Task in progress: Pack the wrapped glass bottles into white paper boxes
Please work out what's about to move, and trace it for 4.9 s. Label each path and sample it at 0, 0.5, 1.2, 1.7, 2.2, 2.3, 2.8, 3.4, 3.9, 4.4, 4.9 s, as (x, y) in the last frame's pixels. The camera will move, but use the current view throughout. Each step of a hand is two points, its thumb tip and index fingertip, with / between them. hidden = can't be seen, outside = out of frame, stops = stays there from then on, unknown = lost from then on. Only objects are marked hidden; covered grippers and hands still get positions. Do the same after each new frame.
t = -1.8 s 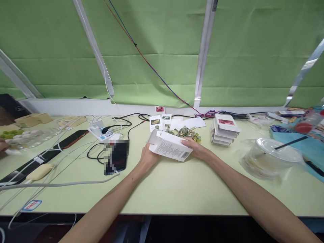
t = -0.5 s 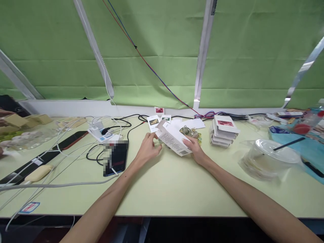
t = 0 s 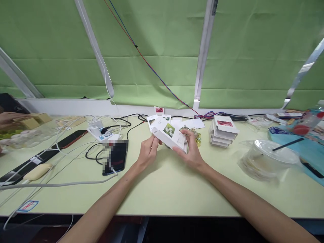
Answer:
white paper box with green flower picture: (169, 134) (167, 136) (168, 140) (173, 134) (176, 134) (176, 134) stops
left hand: (157, 138)/(160, 145) (170, 143)/(165, 141) (164, 139)/(164, 134) (167, 139)/(157, 123) (171, 149)/(173, 133) (170, 148)/(172, 132) stops
right hand: (173, 148)/(182, 132) (169, 153)/(178, 131) (181, 136)/(179, 132) (185, 133)/(185, 132) (186, 133)/(185, 128) (186, 134)/(184, 125) (187, 139)/(181, 126) (185, 146)/(181, 125) (184, 147)/(180, 128) (183, 144)/(179, 129) (182, 144)/(179, 129)

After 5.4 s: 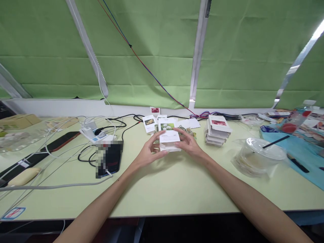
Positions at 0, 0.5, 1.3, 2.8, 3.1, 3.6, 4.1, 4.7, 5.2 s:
left hand: (167, 151)/(165, 132) (168, 149)/(165, 132) (166, 145)/(164, 132) stops

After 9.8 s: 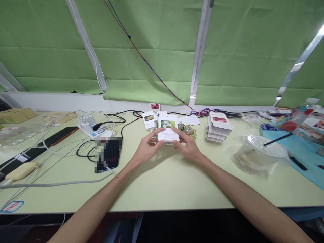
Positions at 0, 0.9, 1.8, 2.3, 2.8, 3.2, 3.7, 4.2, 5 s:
white paper box with green flower picture: (169, 132) (168, 132) (168, 132) (168, 130) (168, 127) (168, 127) (172, 131) (166, 140) (169, 146)
left hand: (165, 140)/(165, 129) (165, 140)/(165, 130) (165, 139)/(165, 130) (164, 139)/(164, 126) (164, 139)/(166, 133) (161, 137)/(165, 130) (167, 144)/(159, 123) (165, 142)/(159, 126) (158, 134)/(156, 133)
right hand: (172, 141)/(171, 127) (173, 141)/(171, 128) (173, 141)/(170, 129) (173, 140)/(170, 129) (173, 140)/(170, 129) (174, 139)/(171, 127) (179, 133)/(180, 121) (170, 145)/(173, 132) (164, 160)/(164, 135)

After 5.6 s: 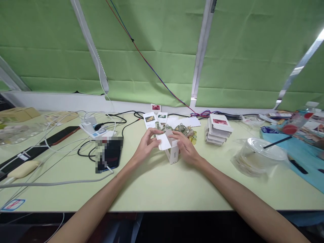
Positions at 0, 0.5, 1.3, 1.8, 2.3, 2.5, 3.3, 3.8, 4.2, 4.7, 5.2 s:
white paper box with green flower picture: (171, 148) (173, 146) (174, 147) (174, 147) (174, 146) (174, 146) (178, 144) (177, 144) (176, 144) (175, 143) (173, 145)
left hand: (162, 139)/(159, 135) (164, 140)/(163, 136) (166, 144)/(167, 144) (166, 144)/(166, 145) (166, 143)/(165, 145) (166, 145)/(166, 144) (169, 149)/(167, 151) (170, 149)/(167, 151) (169, 148)/(167, 148) (167, 140)/(166, 141) (166, 142)/(164, 144)
right hand: (177, 141)/(168, 137) (180, 136)/(171, 133) (181, 134)/(172, 133) (180, 135)/(172, 133) (179, 136)/(172, 133) (179, 136)/(173, 133) (182, 137)/(177, 133) (177, 140)/(174, 133) (176, 142)/(172, 131) (177, 140)/(171, 131) (173, 144)/(168, 134)

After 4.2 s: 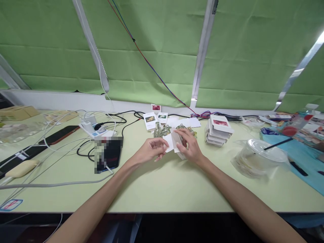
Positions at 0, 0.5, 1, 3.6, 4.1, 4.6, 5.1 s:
white paper box with green flower picture: (177, 144) (176, 144) (174, 146) (173, 152) (173, 152) (173, 152) (166, 153)
flat white cardboard insert: (183, 122) (183, 122) (183, 122) (180, 121) (183, 114) (179, 105) (162, 129)
left hand: (170, 149)/(168, 149) (168, 141)/(167, 142) (167, 143)/(164, 145) (162, 155)/(161, 159) (162, 150)/(161, 154) (165, 146)/(163, 149) (158, 133)/(161, 133)
right hand: (177, 143)/(173, 132) (178, 141)/(172, 132) (174, 144)/(169, 134) (184, 118)/(188, 117) (191, 111)/(191, 110) (189, 108)/(187, 106) (175, 138)/(172, 134)

